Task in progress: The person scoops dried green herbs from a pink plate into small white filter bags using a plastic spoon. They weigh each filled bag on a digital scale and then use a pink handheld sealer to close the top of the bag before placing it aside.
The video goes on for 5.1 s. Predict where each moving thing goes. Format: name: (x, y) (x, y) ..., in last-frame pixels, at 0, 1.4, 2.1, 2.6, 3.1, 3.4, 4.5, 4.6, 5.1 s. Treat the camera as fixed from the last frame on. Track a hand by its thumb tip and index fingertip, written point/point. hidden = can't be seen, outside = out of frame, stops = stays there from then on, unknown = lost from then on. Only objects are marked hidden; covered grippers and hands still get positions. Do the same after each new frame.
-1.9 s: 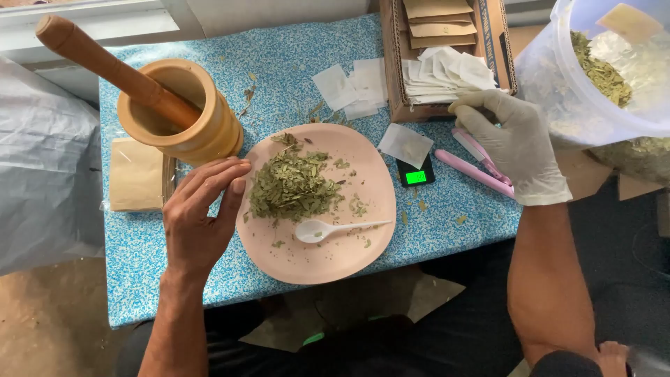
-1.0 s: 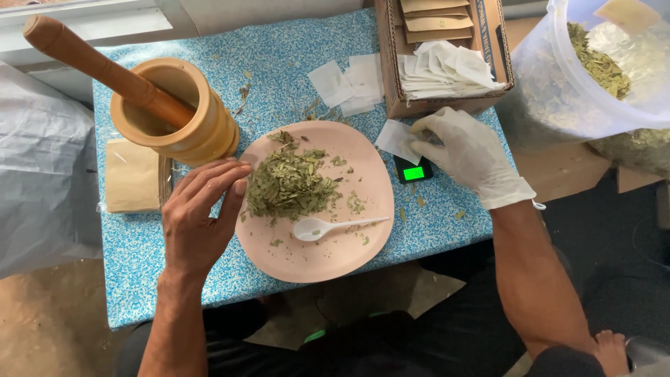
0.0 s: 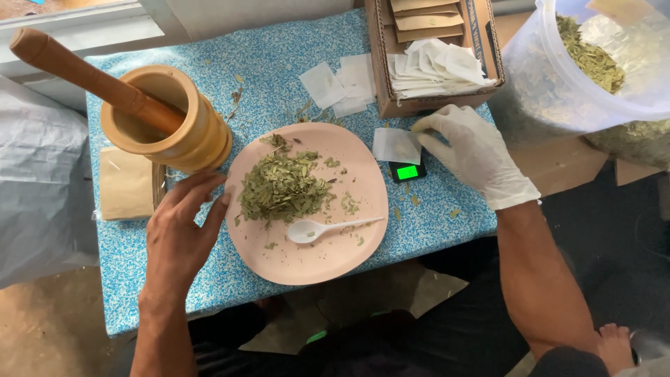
white filter bag: (397, 146) (393, 132) (294, 181) (303, 189) (310, 194) (295, 186) (270, 189) (272, 189) (281, 193)
white plastic spoon: (323, 228) (323, 228) (323, 228) (323, 228) (323, 228) (323, 228) (337, 169) (337, 172) (334, 182)
left hand: (226, 192)/(223, 181) (248, 195)/(253, 181) (297, 200)/(281, 166) (294, 200)/(287, 164) (302, 207)/(298, 169) (291, 206)/(276, 165) (249, 203)/(257, 174) (251, 203)/(260, 174) (262, 205)/(270, 177)
right hand: (419, 139)/(418, 131) (405, 139)/(399, 127) (333, 174)/(323, 163) (322, 194)/(324, 172) (330, 188)/(328, 179) (331, 171)/(325, 158) (366, 169)/(361, 165) (365, 171)/(361, 166) (360, 181)/(351, 175)

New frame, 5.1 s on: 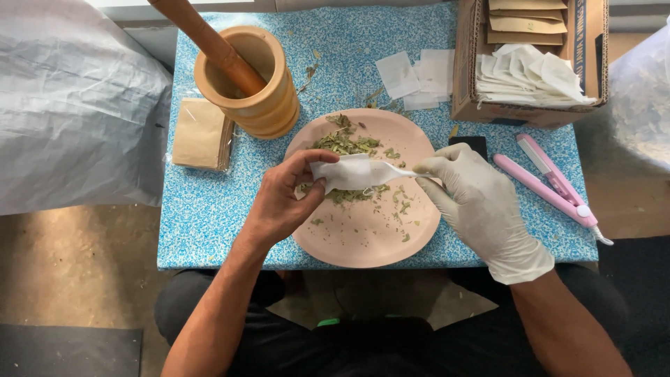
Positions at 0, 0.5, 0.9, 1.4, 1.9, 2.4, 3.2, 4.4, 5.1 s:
white filter bag: (343, 173) (354, 180) (349, 175) (347, 173) (321, 158) (324, 157) (376, 190) (479, 147) (479, 147)
white plastic spoon: (398, 173) (388, 180) (382, 181) (382, 175) (396, 166) (390, 179) (381, 209) stops
left hand: (320, 182)/(335, 155) (332, 180)/(346, 164) (330, 182)/(343, 159) (323, 176)/(331, 150) (295, 163)/(298, 140) (298, 163)/(300, 141) (358, 196)/(360, 170) (276, 150)/(277, 139) (264, 151)/(268, 140)
right hand: (423, 177)/(416, 170) (411, 185)/(402, 174) (402, 189)/(396, 177) (403, 180)/(397, 170) (419, 173)/(415, 163) (416, 183)/(410, 174) (407, 196)/(400, 169) (533, 192)/(568, 148) (557, 181)/(593, 156)

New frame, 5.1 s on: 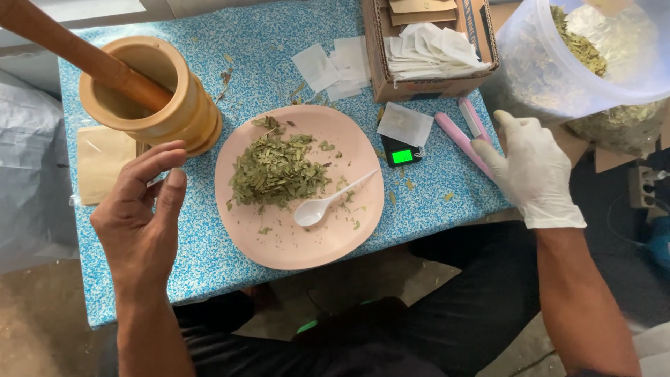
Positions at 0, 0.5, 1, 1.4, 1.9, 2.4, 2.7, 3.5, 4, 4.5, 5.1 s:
white filter bag: (405, 125) (405, 125) (405, 123) (407, 124) (317, 207) (283, 182) (283, 175) (271, 171) (278, 180) (302, 173) (301, 187)
pink handheld sealer: (474, 143) (455, 120) (449, 140) stops
left hand: (179, 169)/(182, 156) (173, 176)/(174, 159) (180, 177)/(178, 160) (199, 182)/(197, 162) (294, 218)/(283, 168) (277, 193)/(280, 187) (274, 185)/(279, 174) (262, 189)/(254, 153) (277, 190)/(262, 186) (288, 192)/(264, 151) (294, 198)/(297, 187)
right hand: (476, 141)/(499, 113) (445, 125)/(464, 160) (425, 129)/(437, 150) (428, 120)/(433, 134) (329, 200)/(315, 187) (301, 156)/(274, 139) (316, 146)/(291, 120) (334, 150)/(337, 144) (280, 187)/(266, 165) (325, 175)/(286, 133) (300, 192)/(265, 146)

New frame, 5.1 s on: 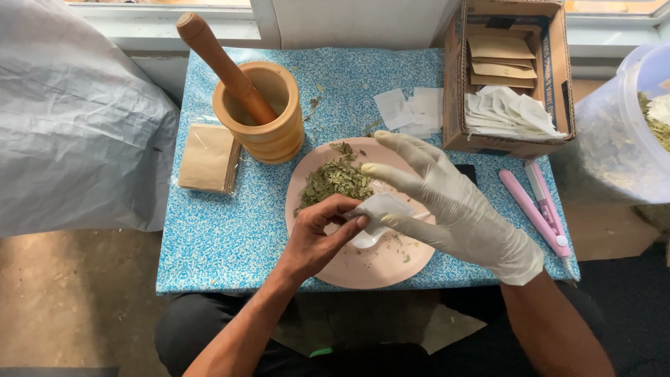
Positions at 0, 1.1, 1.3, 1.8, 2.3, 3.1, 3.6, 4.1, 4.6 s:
white filter bag: (378, 213) (474, 135) (563, 75) hidden hidden hidden hidden hidden hidden
white filter bag: (394, 109) (394, 109) (394, 109) (394, 109) (389, 108) (405, 106) (361, 198) (345, 183) (351, 197)
left hand: (366, 221)/(369, 212) (345, 198)/(351, 187) (333, 191)/(340, 180) (315, 184)/(323, 175) (299, 180)/(306, 170) (315, 185)/(319, 172) (353, 208)/(348, 174) (334, 190)/(342, 171) (338, 193)/(348, 184)
right hand: (384, 217)/(369, 172) (496, 134)/(484, 123) (566, 69)/(581, 70) (536, 97)/(547, 122) (399, 117)/(399, 103) (416, 111)/(413, 108) (371, 185)/(380, 201) (383, 193)/(373, 158) (373, 199)/(362, 188)

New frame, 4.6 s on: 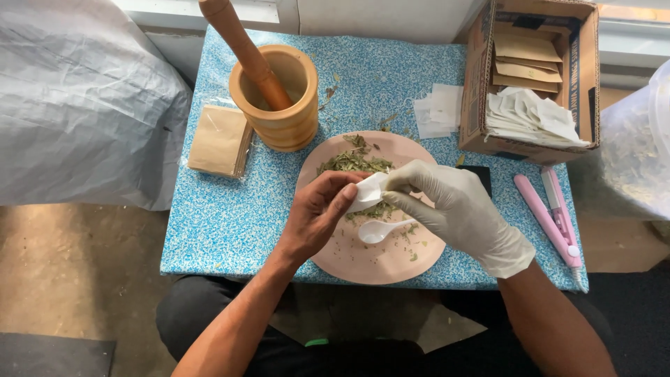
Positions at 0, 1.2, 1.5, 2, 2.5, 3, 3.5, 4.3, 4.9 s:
white filter bag: (367, 192) (322, 188) (323, 188) (323, 194) (336, 203) (349, 209) (354, 212) (359, 216) (364, 222)
white plastic spoon: (392, 226) (393, 225) (434, 199) (408, 191) (417, 183) (433, 185) (420, 199) (414, 199) (408, 199)
left hand: (355, 186)/(365, 178) (336, 191)/(337, 160) (338, 196)/(337, 163) (333, 200)/(340, 171) (345, 211)/(355, 179) (358, 215)/(363, 181) (365, 219)/(368, 183) (370, 223)/(375, 181) (373, 234)/(381, 182)
right hand: (390, 195)/(381, 183) (420, 218)/(411, 212) (473, 195)/(467, 196) (434, 181)/(447, 191) (443, 180)/(440, 177) (461, 185)/(454, 172) (448, 197)/(437, 184) (442, 196)/(432, 184) (432, 185)/(433, 191)

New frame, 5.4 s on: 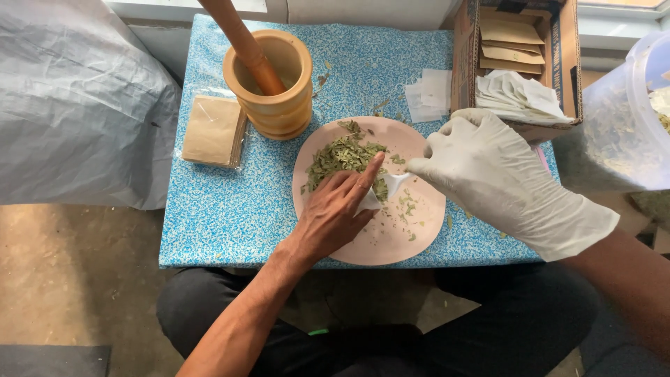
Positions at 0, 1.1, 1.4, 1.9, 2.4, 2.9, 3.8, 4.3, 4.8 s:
white filter bag: (370, 198) (359, 197) (361, 195) (359, 195) (343, 181) (335, 173) (348, 188) (352, 194) (350, 194)
white plastic spoon: (401, 179) (399, 169) (403, 145) (385, 170) (420, 171) (401, 188) (414, 155) (397, 164) (394, 165)
left hand: (370, 211)/(376, 157) (374, 209)/(365, 149) (373, 208)/(361, 149) (374, 208)/(360, 146) (363, 197)/(337, 128) (353, 192)/(329, 119) (368, 203)/(356, 131) (370, 207)/(357, 142) (368, 204)/(354, 140)
right hand: (447, 146)/(430, 170) (450, 128)/(443, 155) (416, 125)/(434, 129) (419, 137)/(422, 167) (440, 161)/(434, 154) (423, 188)/(415, 182) (442, 158)/(433, 146) (427, 161)/(413, 155) (419, 160)/(410, 154)

